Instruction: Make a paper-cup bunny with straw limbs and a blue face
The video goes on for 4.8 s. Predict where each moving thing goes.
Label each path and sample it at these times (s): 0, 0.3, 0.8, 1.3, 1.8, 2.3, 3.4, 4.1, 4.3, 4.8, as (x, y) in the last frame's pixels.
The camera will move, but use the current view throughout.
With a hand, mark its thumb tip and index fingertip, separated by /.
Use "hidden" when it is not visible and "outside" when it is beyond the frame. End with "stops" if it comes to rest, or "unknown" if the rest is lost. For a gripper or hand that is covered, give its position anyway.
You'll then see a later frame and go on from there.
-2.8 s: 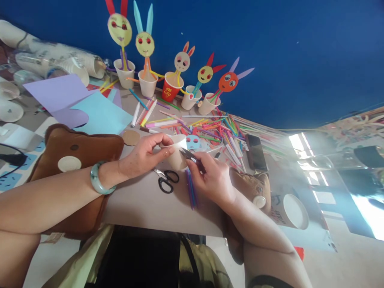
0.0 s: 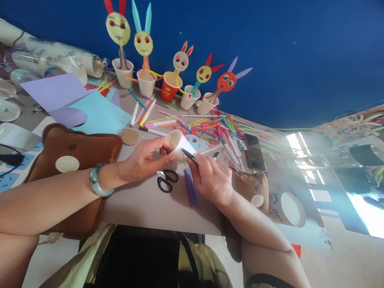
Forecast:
white paper cup: (179, 147) (178, 152) (173, 163) (167, 171) (170, 165) (172, 167) (166, 180) (160, 187) (157, 190) (155, 194)
small black thread snips: (192, 158) (192, 158) (192, 161) (191, 165) (193, 162) (192, 162) (191, 172) (188, 180) (187, 182) (185, 187)
left hand: (178, 155)/(170, 156) (177, 151)/(171, 155) (176, 148)/(166, 154) (174, 154)/(167, 160) (177, 151)/(172, 155) (178, 151)/(172, 156) (174, 160)/(166, 166) (175, 170)/(166, 174) (174, 172)/(165, 177) (172, 179)/(165, 181)
right hand: (190, 160)/(192, 160) (190, 159)/(194, 161) (190, 162)/(193, 158) (189, 168)/(190, 165) (190, 165)/(191, 161) (190, 164)/(191, 158) (188, 175)/(188, 171) (188, 183)/(188, 180) (187, 186)/(188, 183) (186, 189)/(187, 189)

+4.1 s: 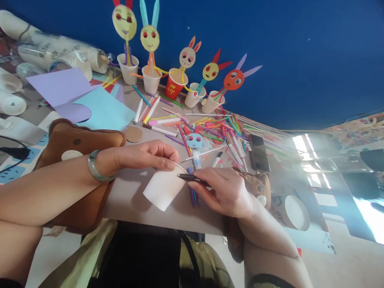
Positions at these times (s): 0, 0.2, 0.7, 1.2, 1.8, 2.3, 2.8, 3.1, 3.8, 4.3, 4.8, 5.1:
white paper cup: (164, 186) (162, 189) (159, 192) (163, 191) (182, 158) (182, 149) (185, 152) (186, 151) (188, 148) (188, 150) (188, 152) (186, 154)
small black thread snips: (193, 179) (191, 181) (189, 186) (198, 183) (203, 161) (196, 159) (193, 158) stops
left hand: (180, 168)/(170, 172) (179, 171)/(169, 175) (177, 178)/(169, 180) (179, 174)/(171, 177) (182, 145)/(177, 147) (180, 142)/(175, 145) (184, 150)/(172, 153) (183, 151)/(172, 154) (185, 153)/(173, 155) (185, 153)/(172, 156) (186, 153)/(174, 157) (185, 151)/(176, 156)
right hand: (192, 183)/(193, 179) (191, 185)/(193, 183) (191, 188)/(191, 188) (196, 186)/(195, 182) (180, 173)/(197, 155) (187, 162)/(191, 153) (190, 158)/(194, 158) (189, 159)/(194, 161) (190, 159)/(194, 162) (191, 160)/(195, 163) (192, 161)/(197, 166) (192, 161)/(198, 167)

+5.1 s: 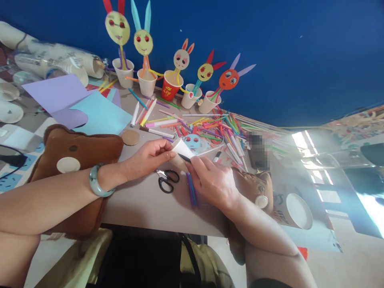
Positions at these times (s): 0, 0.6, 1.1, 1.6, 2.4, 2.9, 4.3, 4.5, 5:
white paper cup: (182, 155) (183, 149) (182, 149) (181, 148) (180, 134) (183, 132) (188, 152) (189, 155) (176, 176)
small black thread snips: (188, 160) (191, 158) (196, 159) (197, 156) (196, 167) (191, 155) (214, 146) (211, 144) (195, 158)
left hand: (181, 153)/(172, 158) (178, 150)/(176, 150) (178, 154)/(178, 149) (177, 153)/(181, 149) (175, 145)/(176, 145) (176, 144)/(177, 144) (180, 153)/(170, 154) (181, 159)/(169, 152) (175, 194)/(187, 175)
right hand: (189, 162)/(196, 168) (189, 161)/(194, 163) (185, 160)/(194, 155) (187, 156)/(194, 149) (188, 165)/(192, 152) (188, 158)/(189, 149) (198, 150)/(210, 148) (198, 149)/(206, 148) (189, 166)/(194, 157)

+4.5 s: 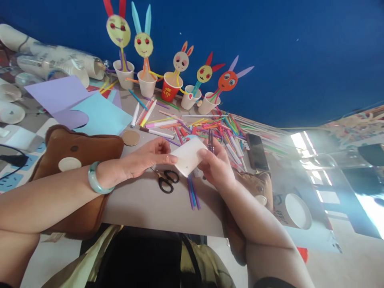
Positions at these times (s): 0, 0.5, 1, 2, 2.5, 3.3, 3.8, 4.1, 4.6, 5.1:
white paper cup: (189, 155) (175, 176) (167, 145) (167, 144) (167, 143) (170, 148) (170, 150) (170, 150) (172, 155) (174, 159)
small black thread snips: (211, 144) (194, 159) (198, 161) (197, 162) (196, 162) (197, 167) (199, 168) (200, 168) (196, 174) (193, 177)
left hand: (180, 159)/(169, 153) (174, 193)/(187, 175) (174, 160)/(180, 143) (178, 162)/(178, 137) (176, 162)/(178, 138) (173, 164)/(184, 144) (173, 164)/(182, 142) (175, 166)/(183, 141) (173, 165)/(187, 154) (174, 167)/(189, 162)
right hand: (198, 149)/(205, 148) (188, 166)/(194, 157) (196, 165)/(201, 160) (193, 164)/(195, 162) (193, 166)/(194, 163) (194, 169)/(196, 165) (195, 171)/(199, 166) (194, 170)/(199, 166) (195, 177)/(198, 173) (192, 182)/(192, 177)

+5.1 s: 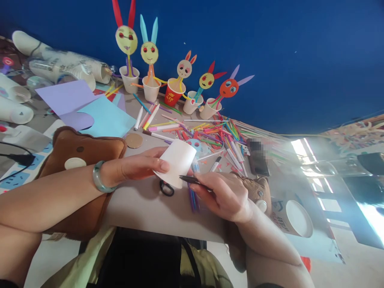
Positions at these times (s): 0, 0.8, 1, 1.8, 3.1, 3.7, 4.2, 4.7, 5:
white paper cup: (176, 162) (174, 160) (172, 155) (170, 151) (170, 149) (172, 155) (180, 172) (174, 168) (175, 166)
small black thread snips: (194, 181) (195, 179) (200, 170) (198, 170) (197, 166) (205, 165) (206, 164) (205, 161) (202, 165)
left hand: (177, 170)/(191, 166) (173, 169)/(187, 163) (174, 168)/(186, 154) (177, 167)/(181, 148) (179, 165)/(182, 143) (178, 180)/(178, 143) (182, 173)/(187, 154) (180, 173)/(186, 156) (179, 162)/(182, 153)
right hand: (194, 186)/(194, 181) (193, 182)/(193, 178) (198, 177)/(201, 174) (196, 174)/(199, 176) (196, 168)/(201, 175) (188, 168)/(204, 166) (192, 166)/(205, 164) (194, 164)/(206, 161) (194, 167)/(200, 162)

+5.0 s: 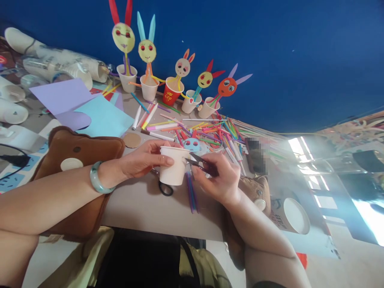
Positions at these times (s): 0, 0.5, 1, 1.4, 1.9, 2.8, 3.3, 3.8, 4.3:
white paper cup: (173, 166) (173, 167) (174, 162) (173, 155) (176, 164) (173, 179) (169, 187) (168, 189) (165, 193)
small black thread snips: (201, 164) (199, 164) (198, 165) (199, 164) (200, 165) (198, 175) (196, 181) (195, 183) (191, 189)
left hand: (178, 162)/(181, 153) (176, 164)/(179, 154) (179, 166)/(174, 160) (179, 165)/(178, 160) (179, 162)/(178, 160) (175, 170)/(181, 168) (171, 178)/(176, 179) (171, 179)/(177, 182) (170, 186)/(176, 183)
right hand: (193, 166)/(199, 162) (194, 167)/(195, 160) (193, 168)/(197, 162) (193, 166)/(198, 162) (194, 166)/(200, 160) (196, 176)/(199, 172) (195, 184)/(198, 179) (194, 185)/(197, 180) (194, 191)/(193, 184)

